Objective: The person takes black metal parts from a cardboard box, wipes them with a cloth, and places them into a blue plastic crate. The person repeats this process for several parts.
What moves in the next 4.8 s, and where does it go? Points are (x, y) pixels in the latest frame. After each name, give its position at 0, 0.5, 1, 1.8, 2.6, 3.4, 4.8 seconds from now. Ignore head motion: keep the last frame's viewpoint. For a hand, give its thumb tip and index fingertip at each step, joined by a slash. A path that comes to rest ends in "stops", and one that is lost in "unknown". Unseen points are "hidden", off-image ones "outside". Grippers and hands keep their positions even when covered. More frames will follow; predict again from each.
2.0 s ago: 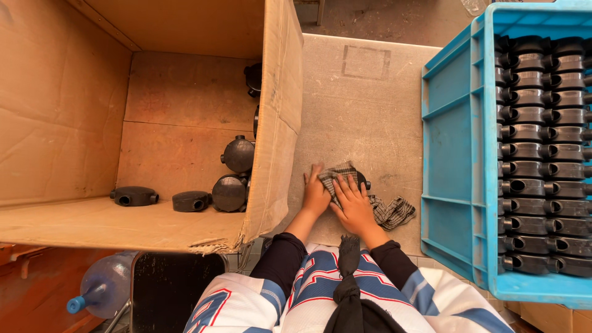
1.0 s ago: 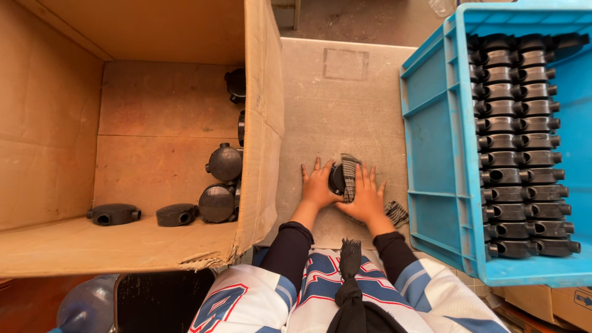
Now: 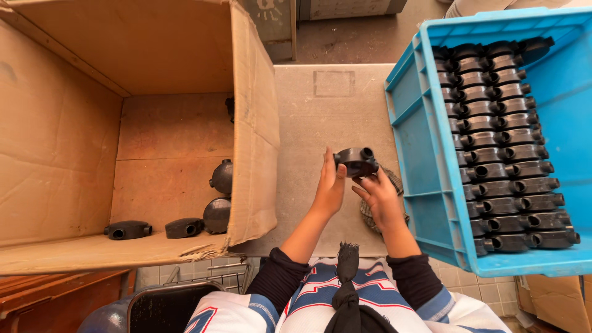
round black metal part: (355, 162) (569, 108) (552, 78) (528, 73) (537, 69) hidden hidden
round black metal part: (223, 177) (223, 177) (223, 177) (223, 177) (223, 177) (223, 177) (126, 50)
left hand: (345, 161)/(328, 146) outside/(555, 77) (572, 76)/(549, 50) (531, 85)/(537, 53) (535, 84)/(543, 49) (228, 32)/outside (195, 80)/(149, 14)
right hand: (361, 178)/(371, 159) outside/(577, 100) (586, 66)/(564, 70) (548, 61)/(535, 68) (564, 65)/(557, 69) (236, 58)/(220, 16) (191, 79)/(147, 14)

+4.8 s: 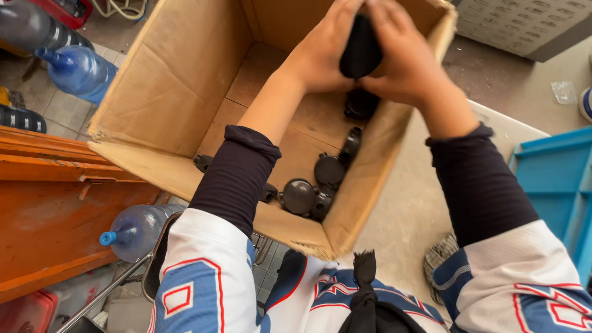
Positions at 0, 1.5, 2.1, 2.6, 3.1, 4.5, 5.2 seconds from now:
checkered grey cloth: (440, 259) (452, 273) (455, 266) (447, 258) (447, 261) (450, 261) (478, 273)
round black metal part: (361, 46) (412, 234) (411, 237) (424, 234) (409, 226) (419, 223) outside
left hand: (359, 76)/outside (404, 246)/(415, 216) (403, 254)/(411, 219) (439, 259)/(420, 224) (409, 219)/(415, 205) (425, 242)/(412, 214) outside
right hand: (363, 78)/outside (404, 257)/(404, 232) (411, 260)/(402, 235) (458, 252)/(463, 240) (406, 238)/(417, 218) (427, 251)/(469, 239) outside

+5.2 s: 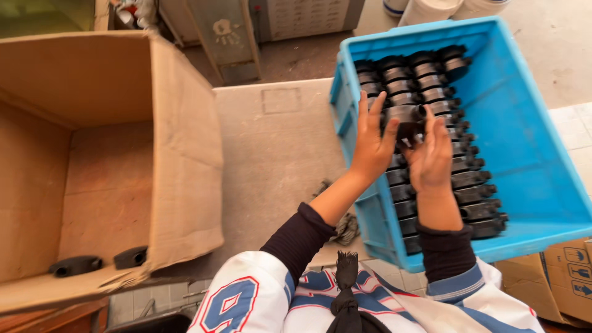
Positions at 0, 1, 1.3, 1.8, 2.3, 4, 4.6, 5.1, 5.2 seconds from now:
checkered grey cloth: (339, 218) (339, 218) (339, 218) (339, 218) (339, 218) (339, 218) (341, 217) (326, 213) (327, 211)
round black metal part: (408, 124) (451, 87) (453, 83) (464, 75) stops
round black metal part: (154, 239) (154, 239) (154, 239) (154, 239) (154, 239) (250, 71) (303, 202) stops
left hand: (395, 121)/(382, 93) (454, 97)/(462, 74) (450, 100)/(458, 73) (461, 68)/(461, 25) (132, 127)/(103, 84) (269, 104)/(240, 61) (311, 222)/(296, 190) (299, 209)/(297, 189) (305, 219)/(296, 190)
right hand: (446, 121)/(425, 103) (467, 75)/(462, 79) (477, 73)/(467, 74) (485, 46)/(493, 34) (109, 127)/(83, 89) (294, 98)/(303, 71) (334, 207)/(319, 194) (306, 227)/(290, 214) (313, 219)/(298, 205)

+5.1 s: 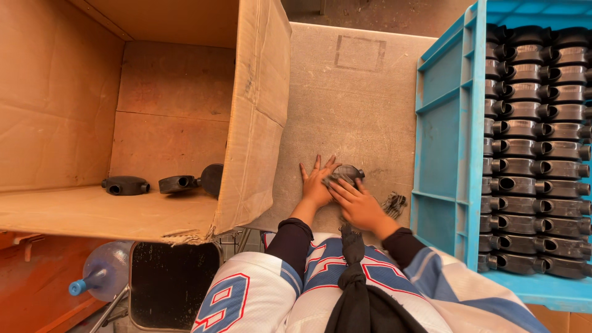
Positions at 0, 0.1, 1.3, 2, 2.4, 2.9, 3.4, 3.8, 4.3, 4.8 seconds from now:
checkered grey cloth: (368, 200) (370, 198) (360, 189) (370, 192) (345, 206) (348, 199) stops
round black metal part: (345, 179) (343, 180) (331, 176) (340, 180) (335, 170) (333, 168) (518, 125) outside outside outside
left hand: (337, 185)/(341, 163) (342, 197)/(339, 164) (321, 177)/(324, 161) (341, 200)/(332, 165) (349, 185)/(331, 154) (326, 171)/(321, 159) (492, 161)/(485, 109) outside outside outside
right hand: (341, 206)/(328, 189) (350, 199)/(338, 180) (337, 182)/(336, 160) (351, 169)/(351, 157) (371, 179)/(360, 176) (345, 167)/(358, 165) (528, 146)/(550, 120) outside outside outside

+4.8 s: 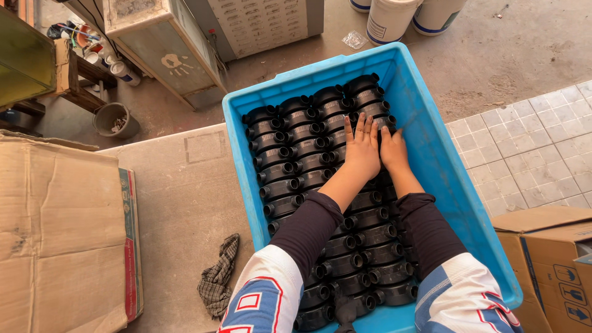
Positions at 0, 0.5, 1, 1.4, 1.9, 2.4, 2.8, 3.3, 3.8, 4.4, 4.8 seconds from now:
round black metal part: (380, 127) (381, 126) (380, 127) (379, 126) (353, 141) hidden hidden hidden hidden hidden hidden
round black metal part: (83, 204) (83, 204) (83, 204) (83, 204) (83, 204) (83, 204) (83, 204) (88, 199) (18, 193) (133, 183) (170, 280)
left hand: (377, 155)/(375, 123) (369, 153)/(375, 122) (368, 156)/(376, 122) (379, 151)/(373, 119) (335, 138)/(322, 95) outside (34, 234)/outside (91, 236)/(78, 202) (37, 208)/outside (159, 202)/(106, 154) (192, 294)/(161, 258)
right hand: (384, 124)/(402, 128) (378, 141)/(397, 117) (387, 153)/(381, 117) (385, 155)/(389, 117) (384, 128)/(397, 92) outside (38, 212)/(17, 178) (102, 212)/(99, 186) (64, 181)/(74, 174) (176, 185)/(172, 155) (213, 271)/(228, 244)

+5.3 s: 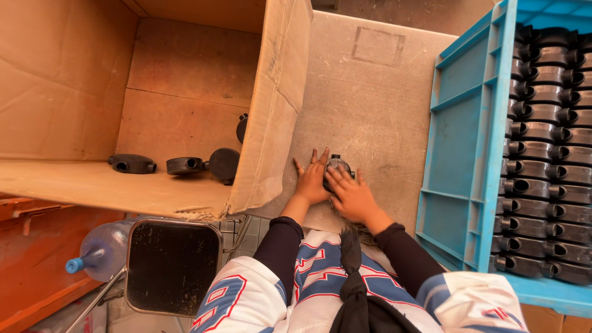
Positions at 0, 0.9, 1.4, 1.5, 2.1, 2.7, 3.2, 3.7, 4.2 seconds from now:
checkered grey cloth: (356, 208) (356, 196) (360, 203) (359, 202) (369, 205) (362, 203) stops
round black metal part: (338, 173) (367, 156) (350, 170) (350, 171) (367, 168) (348, 172) (345, 174) (345, 171) (348, 170)
left hand: (335, 196)/(327, 149) (343, 199)/(340, 158) (348, 190)/(349, 149) (347, 194)/(346, 148) (351, 184)/(352, 154) (355, 199)/(350, 149) (346, 193)/(344, 153) (340, 190)/(339, 149) (340, 189)/(341, 150)
right hand: (330, 197)/(324, 173) (349, 174)/(349, 146) (351, 186)/(351, 152) (351, 188)/(346, 158) (369, 197)/(362, 171) (348, 178)/(353, 182) (347, 188)/(344, 163) (344, 180)/(343, 157) (358, 179)/(367, 158)

